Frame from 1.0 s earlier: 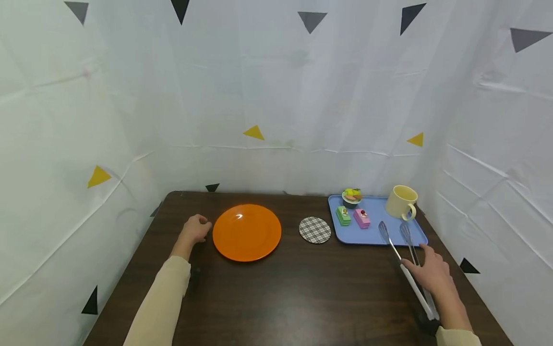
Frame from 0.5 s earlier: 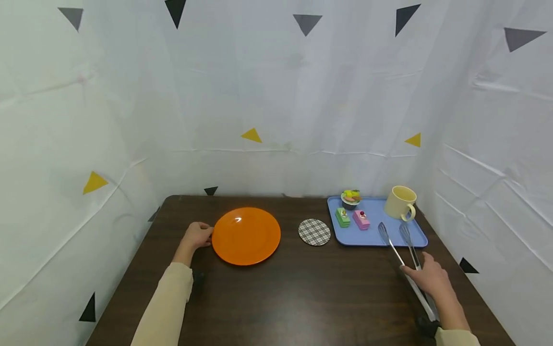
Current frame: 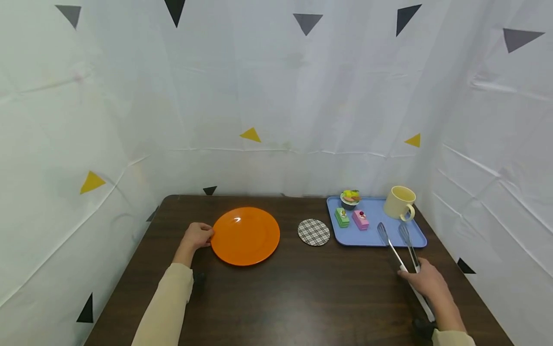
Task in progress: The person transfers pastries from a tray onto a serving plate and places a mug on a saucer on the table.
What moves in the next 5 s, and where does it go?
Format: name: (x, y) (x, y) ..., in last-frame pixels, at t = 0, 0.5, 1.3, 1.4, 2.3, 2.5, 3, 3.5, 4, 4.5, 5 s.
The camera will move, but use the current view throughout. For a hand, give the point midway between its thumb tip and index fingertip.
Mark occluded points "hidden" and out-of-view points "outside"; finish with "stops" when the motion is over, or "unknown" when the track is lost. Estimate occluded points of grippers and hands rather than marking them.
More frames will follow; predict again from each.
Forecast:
metal serving tongs: (408, 263) (407, 264) (408, 264) (408, 264) (407, 257) (403, 253) (386, 250) (377, 250) (371, 251) stops
right hand: (406, 262) (406, 264) (408, 265) (408, 263) (404, 253) (399, 249) (379, 248) (371, 247) stops

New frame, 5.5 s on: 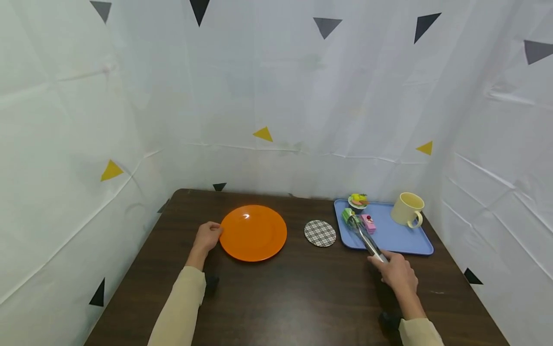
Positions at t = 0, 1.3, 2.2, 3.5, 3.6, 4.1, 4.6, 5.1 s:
metal serving tongs: (378, 254) (343, 241) (311, 240) (280, 238) stops
green cake slice: (349, 216) (313, 207) (280, 204) (246, 211) (245, 211) stops
right hand: (374, 251) (341, 239) (310, 236) (279, 236) stops

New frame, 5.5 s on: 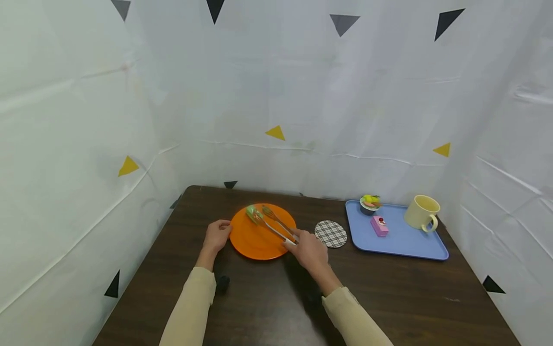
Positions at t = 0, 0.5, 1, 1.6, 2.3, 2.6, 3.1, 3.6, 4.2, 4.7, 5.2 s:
metal serving tongs: (289, 235) (300, 240) (325, 245) (359, 249) (403, 250) (405, 252) (404, 259) (405, 258) (397, 254) (383, 250) (353, 244)
pink cake slice: (379, 226) (379, 226) (379, 226) (379, 226) (379, 226) (379, 226) (379, 226) (380, 224) (372, 217) (358, 211) (326, 208)
right hand: (288, 234) (298, 236) (323, 241) (355, 242) (398, 248) (402, 249) (400, 255) (399, 256) (393, 252) (379, 246) (350, 238)

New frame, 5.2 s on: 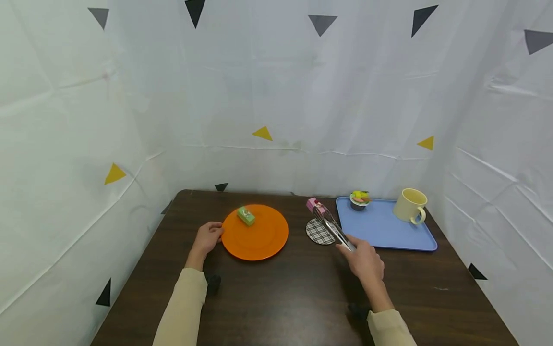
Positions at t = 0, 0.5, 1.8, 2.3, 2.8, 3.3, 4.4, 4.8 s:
metal serving tongs: (343, 240) (320, 237) (293, 234) (292, 235) (291, 235) (292, 239) (329, 241) (355, 244)
pink cake slice: (314, 206) (291, 205) (263, 212) stops
right hand: (340, 234) (319, 232) (292, 233) (290, 233) (290, 233) (290, 236) (328, 237) (352, 240)

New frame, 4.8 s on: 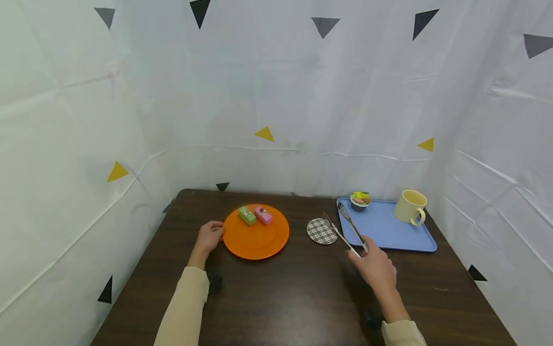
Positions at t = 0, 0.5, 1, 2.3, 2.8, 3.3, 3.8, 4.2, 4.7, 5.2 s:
metal serving tongs: (356, 244) (375, 242) (386, 239) (381, 227) (378, 224) (377, 224) (379, 224) (380, 221) (376, 219) (363, 217)
fruit-topped cupcake: (360, 201) (360, 201) (360, 201) (360, 201) (361, 198) (362, 199) (363, 198) (361, 194) (355, 190) (340, 187)
right hand: (353, 240) (373, 240) (383, 238) (376, 223) (373, 220) (371, 220) (374, 219) (372, 216) (370, 213) (357, 210)

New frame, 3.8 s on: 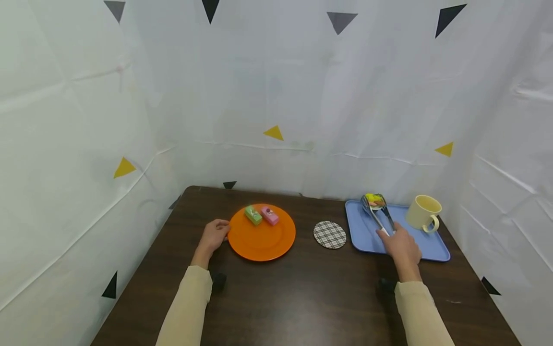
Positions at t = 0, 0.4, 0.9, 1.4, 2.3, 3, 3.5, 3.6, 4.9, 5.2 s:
metal serving tongs: (389, 230) (390, 227) (386, 225) (373, 222) (349, 227) (315, 238) (299, 248) (297, 249) (295, 254) (299, 257)
fruit-topped cupcake: (373, 202) (371, 198) (365, 194) (349, 190) (320, 194) (285, 207) (270, 219) (267, 221) (263, 224) (263, 225)
right hand: (384, 224) (383, 222) (380, 218) (367, 215) (344, 218) (310, 231) (295, 240) (293, 241) (292, 247) (297, 252)

